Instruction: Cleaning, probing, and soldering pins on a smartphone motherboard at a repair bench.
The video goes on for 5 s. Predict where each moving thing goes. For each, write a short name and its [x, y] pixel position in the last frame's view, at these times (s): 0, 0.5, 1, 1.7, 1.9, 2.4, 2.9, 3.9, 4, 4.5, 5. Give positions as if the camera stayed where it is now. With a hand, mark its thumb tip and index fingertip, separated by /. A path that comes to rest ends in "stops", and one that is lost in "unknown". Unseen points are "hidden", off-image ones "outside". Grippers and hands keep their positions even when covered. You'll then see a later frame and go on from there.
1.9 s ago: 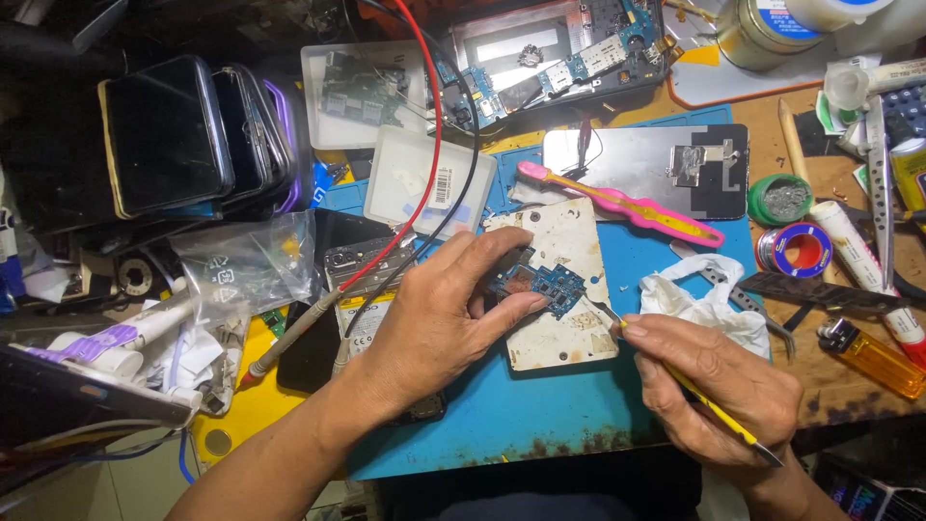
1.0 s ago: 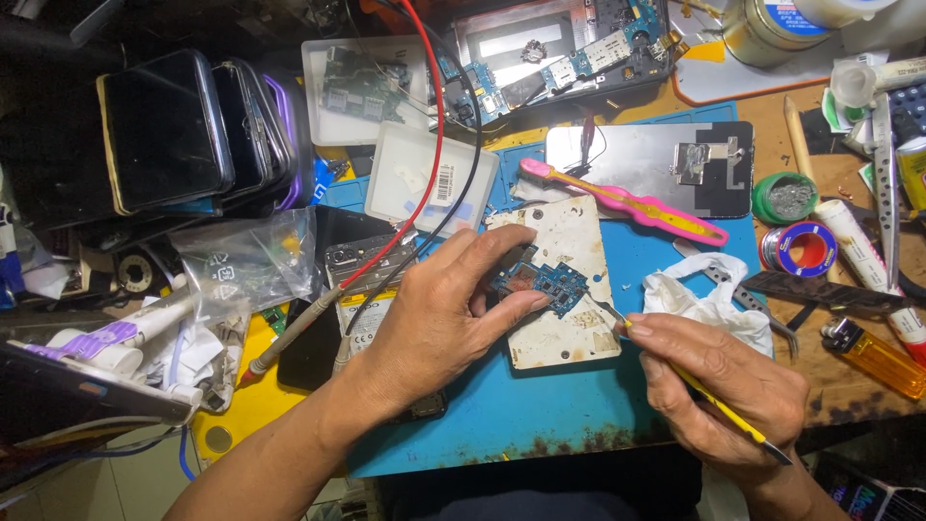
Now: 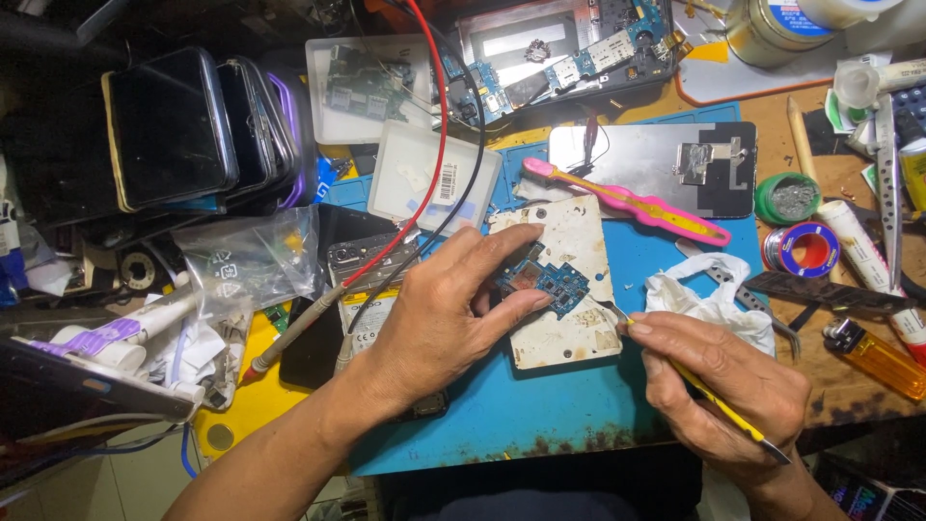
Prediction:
small blue phone motherboard: [543, 279] [543, 279] [541, 280] [540, 282] [541, 282] [541, 282] [541, 282] [549, 293] [551, 294] [553, 303] [552, 303]
yellow-handled scraper knife: [694, 382] [695, 382] [691, 388] [682, 390] [682, 394] [680, 390] [687, 390] [677, 390] [680, 390] [673, 392] [670, 390]
left hand: [543, 299]/[537, 235] [542, 299]/[536, 232] [538, 297]/[533, 225] [540, 297]/[533, 224] [541, 297]/[534, 224] [540, 297]/[533, 224] [540, 297]/[533, 224] [548, 328]/[541, 245] [548, 333]/[549, 251] [554, 343]/[539, 285] [556, 345]/[537, 289]

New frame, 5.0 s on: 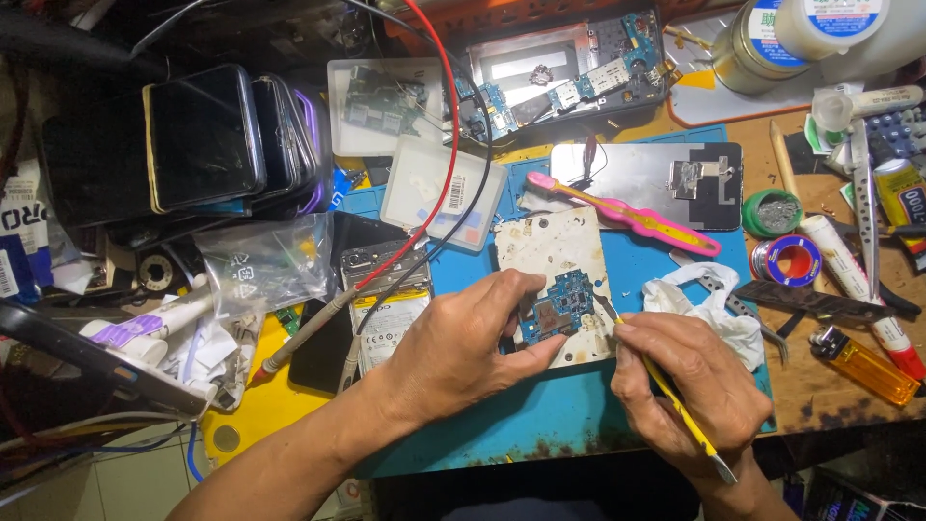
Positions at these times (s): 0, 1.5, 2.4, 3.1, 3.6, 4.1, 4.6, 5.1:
yellow-handled scraper knife: [666, 388] [707, 367] [734, 322] [733, 328] [721, 333] stops
left hand: [557, 347]/[540, 294] [535, 313]/[542, 277] [540, 305]/[535, 295] stops
right hand: [624, 344]/[625, 330] [652, 330]/[659, 322] [669, 319]/[662, 304] [692, 326]/[689, 309] [676, 331]/[669, 314] stops

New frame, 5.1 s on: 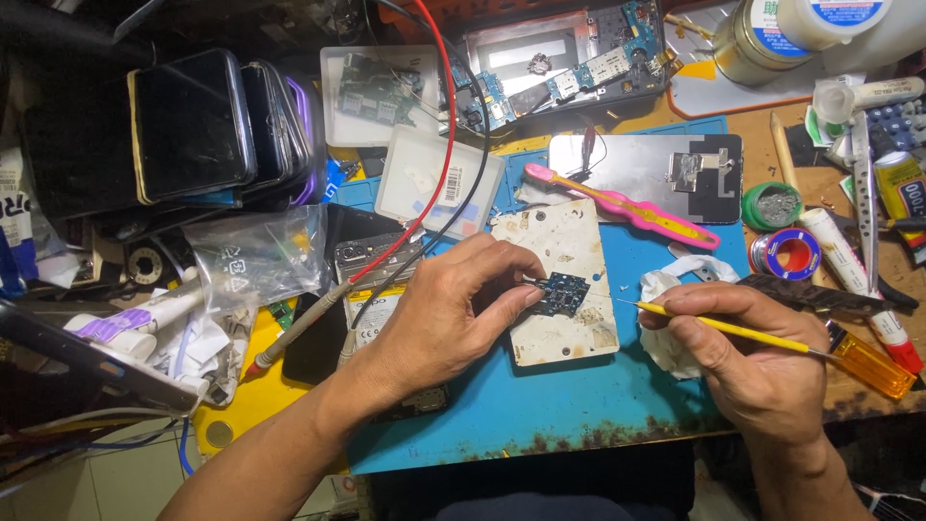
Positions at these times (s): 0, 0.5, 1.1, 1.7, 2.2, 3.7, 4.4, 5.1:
small blue phone motherboard: [554, 294] [554, 293] [556, 295] [539, 280] stops
yellow-handled scraper knife: [718, 326] [716, 324] [719, 322] [662, 345] [625, 335] stops
curved metal tweezers: [739, 298] [739, 298] [739, 298] [739, 298] [739, 298] [625, 322] [622, 297] [619, 304]
left hand: [538, 290]/[536, 279] [538, 290]/[537, 279] [539, 292]/[538, 280] [529, 280]/[527, 269] [531, 284]/[531, 242] [530, 280]/[522, 242] stops
right hand: [677, 322]/[672, 305] [675, 323]/[671, 306] [678, 317]/[674, 300] [685, 347]/[652, 315] [769, 323]/[782, 296] [626, 320]/[631, 305] [632, 313]/[627, 294] [627, 322]/[619, 304]

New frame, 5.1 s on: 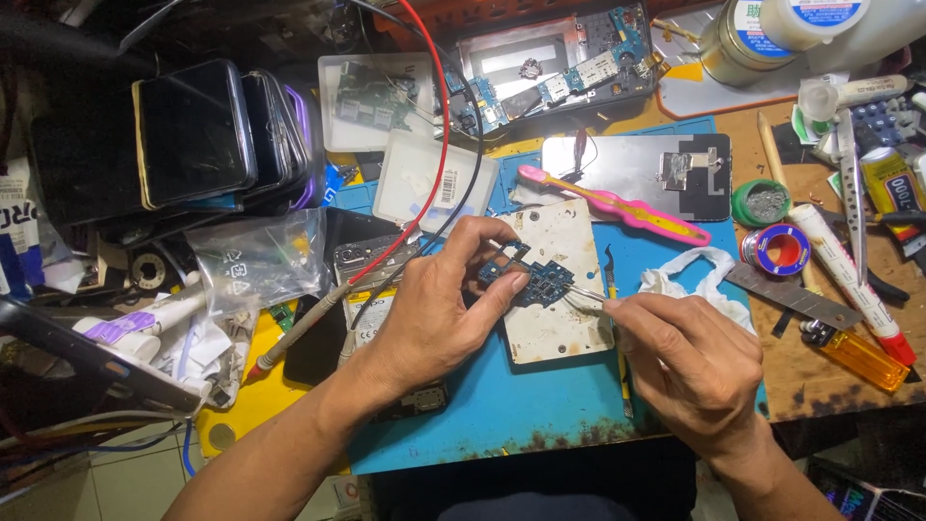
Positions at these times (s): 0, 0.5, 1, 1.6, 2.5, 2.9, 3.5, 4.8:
left hand: [522, 277]/[511, 240] [520, 276]/[512, 239] [522, 277]/[511, 240] [523, 279]/[512, 241] [521, 277]/[514, 242] [522, 277]/[514, 240] [523, 281]/[525, 218] [543, 310]/[530, 216]

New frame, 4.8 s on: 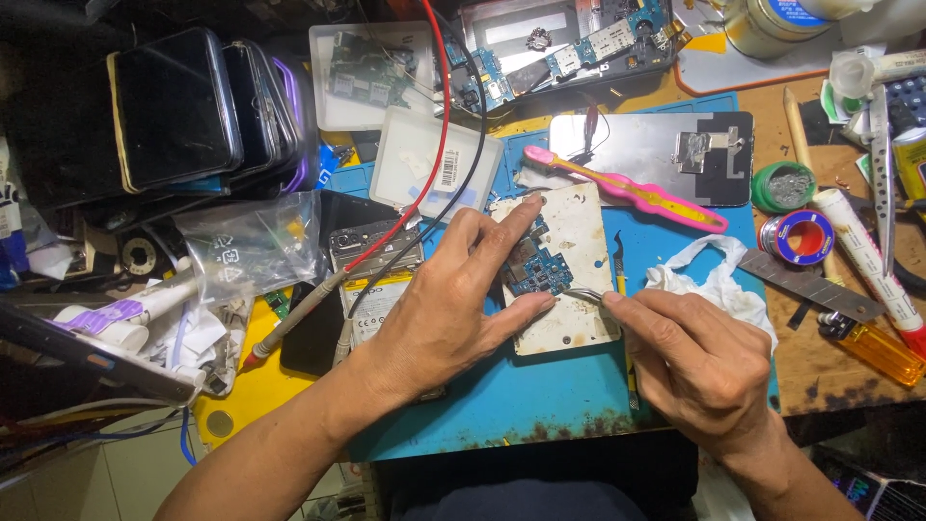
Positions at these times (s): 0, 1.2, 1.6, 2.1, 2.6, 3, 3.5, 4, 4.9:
small blue phone motherboard: [532, 263] [533, 265] [534, 266] [533, 265] [535, 265] [534, 265] [525, 273] [511, 246] [494, 245]
curved metal tweezers: [606, 300] [607, 300] [607, 298] [606, 300] [607, 297] [614, 300] [626, 294] [702, 243] [648, 256]
left hand: [548, 300]/[536, 201] [546, 301]/[534, 200] [546, 303]/[534, 201] [546, 301]/[534, 199] [547, 303]/[536, 201] [545, 301]/[536, 203] [533, 274]/[517, 231] [506, 256]/[482, 244] [509, 259]/[501, 216]
right hand: [631, 315]/[612, 297] [633, 317]/[612, 299] [626, 314]/[612, 294] [627, 318]/[612, 298] [620, 314]/[612, 294] [635, 315]/[623, 299] [630, 309]/[636, 289] [709, 226]/[663, 185] [589, 243]/[593, 220]

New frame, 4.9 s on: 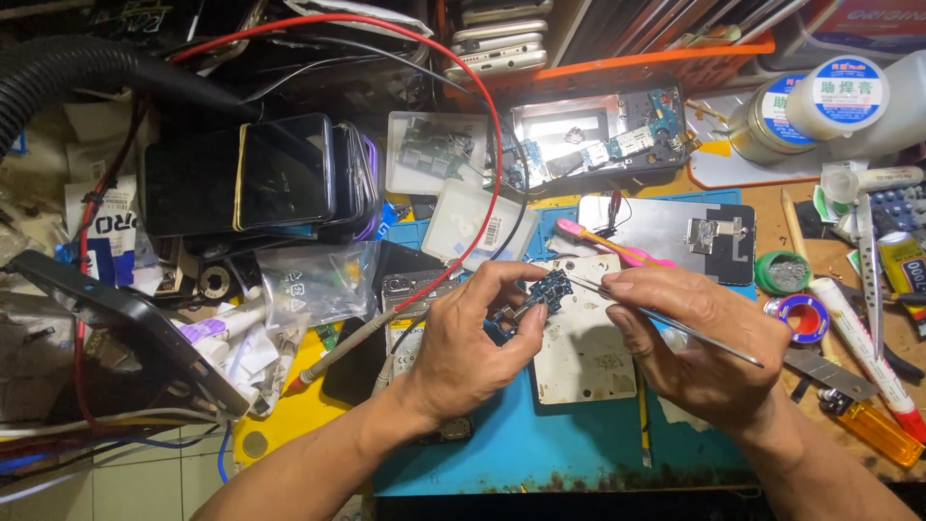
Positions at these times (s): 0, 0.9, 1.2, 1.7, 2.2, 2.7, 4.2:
curved metal tweezers: [666, 320] [631, 349] [629, 356] [628, 360] [637, 351] [632, 349] [629, 356]
right hand: [615, 305]/[620, 286] [591, 320]/[590, 308] [606, 329]/[587, 312] [610, 339]/[589, 315] [598, 317]/[593, 307] [593, 316]/[591, 307] [593, 322]/[589, 309]

